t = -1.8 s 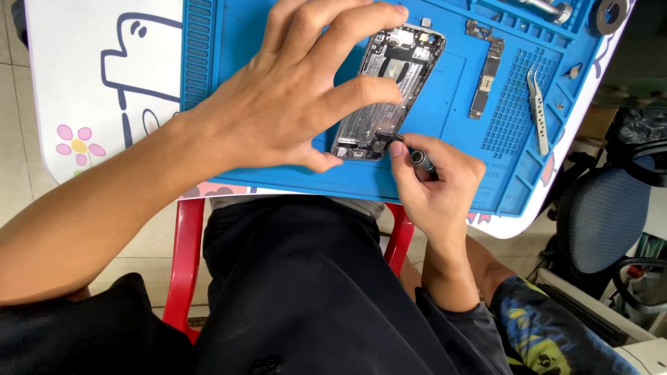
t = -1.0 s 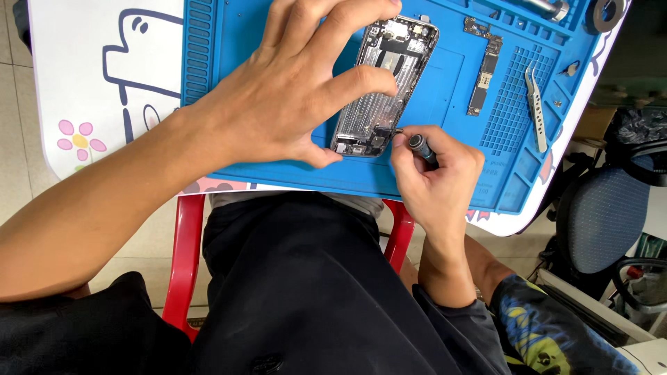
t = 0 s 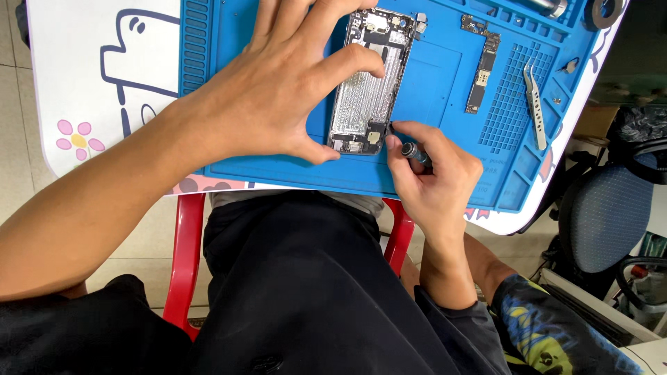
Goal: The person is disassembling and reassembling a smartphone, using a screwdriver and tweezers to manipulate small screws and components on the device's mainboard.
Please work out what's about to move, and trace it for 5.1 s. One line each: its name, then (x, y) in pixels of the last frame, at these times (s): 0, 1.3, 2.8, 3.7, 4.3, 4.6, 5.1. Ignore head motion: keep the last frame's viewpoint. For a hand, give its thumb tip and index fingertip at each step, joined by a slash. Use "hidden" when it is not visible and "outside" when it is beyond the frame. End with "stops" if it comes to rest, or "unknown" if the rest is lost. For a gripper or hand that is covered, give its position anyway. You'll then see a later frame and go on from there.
teal precision screwdriver: (414, 153) (422, 156) (432, 120) (431, 124) (430, 130) (421, 133) (425, 123)
left hand: (335, 154)/(370, 64) (380, 199)/(384, 134) (362, 150)/(386, 137) (360, 148)/(389, 134) stops
right hand: (395, 136)/(397, 131) (418, 151)/(410, 130) (424, 126)/(473, 106) (419, 125)/(473, 110) (415, 136)/(476, 127) (409, 135)/(458, 131) (432, 125)/(458, 111)

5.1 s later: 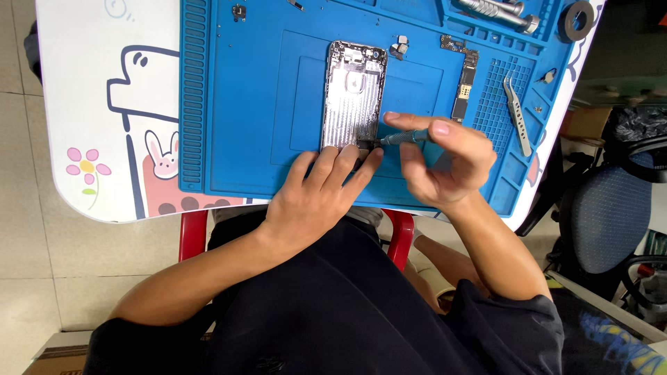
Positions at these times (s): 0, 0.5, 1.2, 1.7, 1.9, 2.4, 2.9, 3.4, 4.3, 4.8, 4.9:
teal precision screwdriver: (404, 136) (403, 139) (404, 135) (398, 140) (398, 141) (402, 131) (402, 134) (412, 123) (411, 126) (455, 114) (447, 115)
right hand: (413, 138)/(431, 125) (382, 147)/(432, 128) (391, 139)/(435, 129) (394, 144)/(421, 136) (383, 147)/(432, 136) (390, 136)/(428, 115) (395, 139)/(433, 115) (396, 135)/(447, 97) (395, 138)/(447, 96) (440, 117)/(510, 89) (431, 120)/(499, 87)

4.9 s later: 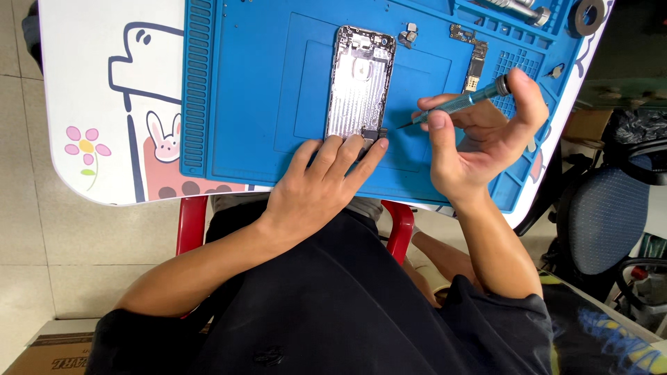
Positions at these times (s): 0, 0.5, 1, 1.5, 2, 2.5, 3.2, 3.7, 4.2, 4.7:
teal precision screwdriver: (456, 104) (454, 104) (455, 104) (457, 106) (460, 104) (461, 102) (422, 128) (399, 124) (389, 130) (378, 128)
left hand: (349, 150)/(382, 137) (349, 191)/(361, 149) (351, 195)/(327, 154) (336, 146)/(330, 143) (334, 142)/(332, 135) (338, 145)/(335, 124) (335, 145)/(337, 129) (335, 144)/(335, 127) stops
right hand: (439, 109)/(511, 75) (437, 107)/(509, 74) (439, 108)/(509, 76) (437, 113)/(511, 79) (442, 109)/(516, 77) (446, 106)/(521, 76) (404, 137)/(464, 115) (379, 133)/(434, 112) (373, 132)/(420, 122) (374, 129)/(396, 115)

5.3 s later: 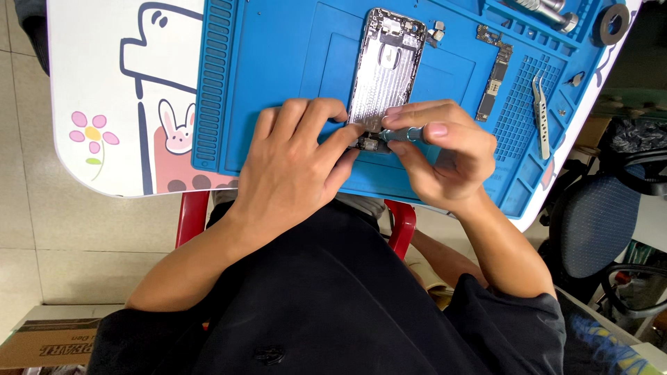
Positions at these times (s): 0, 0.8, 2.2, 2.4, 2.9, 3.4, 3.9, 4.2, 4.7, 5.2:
right hand: (396, 135)/(429, 128) (392, 134)/(419, 131) (407, 131)/(430, 120) (386, 154)/(428, 136) (398, 130)/(434, 116) (421, 134)/(429, 116) (385, 149)/(429, 133) (397, 137)/(432, 117) (393, 128)/(429, 117) (405, 131)/(432, 113)

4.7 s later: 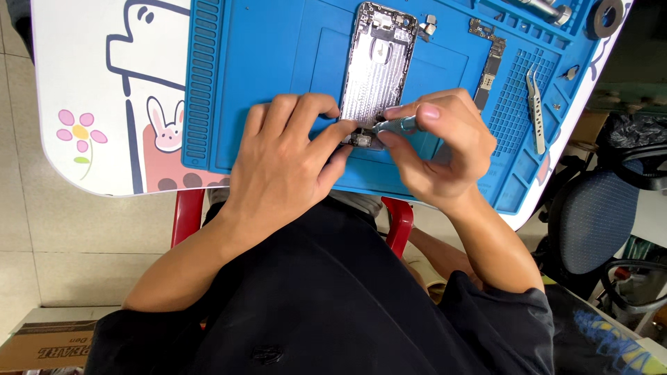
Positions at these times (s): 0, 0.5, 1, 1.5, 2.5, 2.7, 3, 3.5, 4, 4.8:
teal precision screwdriver: (397, 125) (400, 123) (411, 118) (410, 117) (400, 126) (399, 125) (402, 118) (398, 123) (415, 119) (450, 109)
right hand: (387, 124)/(421, 111) (398, 126)/(424, 106) (398, 124)/(446, 103) (396, 125)/(442, 102) (390, 124)/(425, 112) (403, 131)/(429, 104) (406, 121)/(430, 97) (392, 130)/(423, 108) (407, 128)/(449, 98) (442, 121)/(496, 89)

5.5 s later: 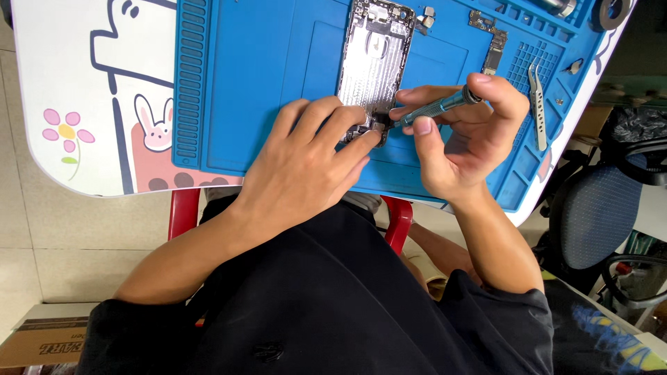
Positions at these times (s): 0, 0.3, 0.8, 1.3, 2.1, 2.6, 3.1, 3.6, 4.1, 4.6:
teal precision screwdriver: (434, 108) (436, 104) (433, 108) (439, 102) (428, 129) (422, 130) (426, 144) (428, 147) (419, 152) (424, 149)
left hand: (363, 142)/(371, 132) (365, 143)/(371, 132) (364, 146)/(370, 132) (365, 145)/(371, 131) (354, 136)/(365, 143) (358, 135)/(362, 146) (355, 134)/(364, 147) (353, 129)/(351, 145) stops
right hand: (423, 117)/(473, 88) (424, 114)/(474, 79) (422, 115)/(472, 84) (428, 110)/(477, 77) (420, 137)/(465, 113) (414, 139)/(455, 116) (420, 147)/(462, 135) (424, 139)/(466, 141) (418, 156)/(449, 152) (433, 151)/(452, 137)

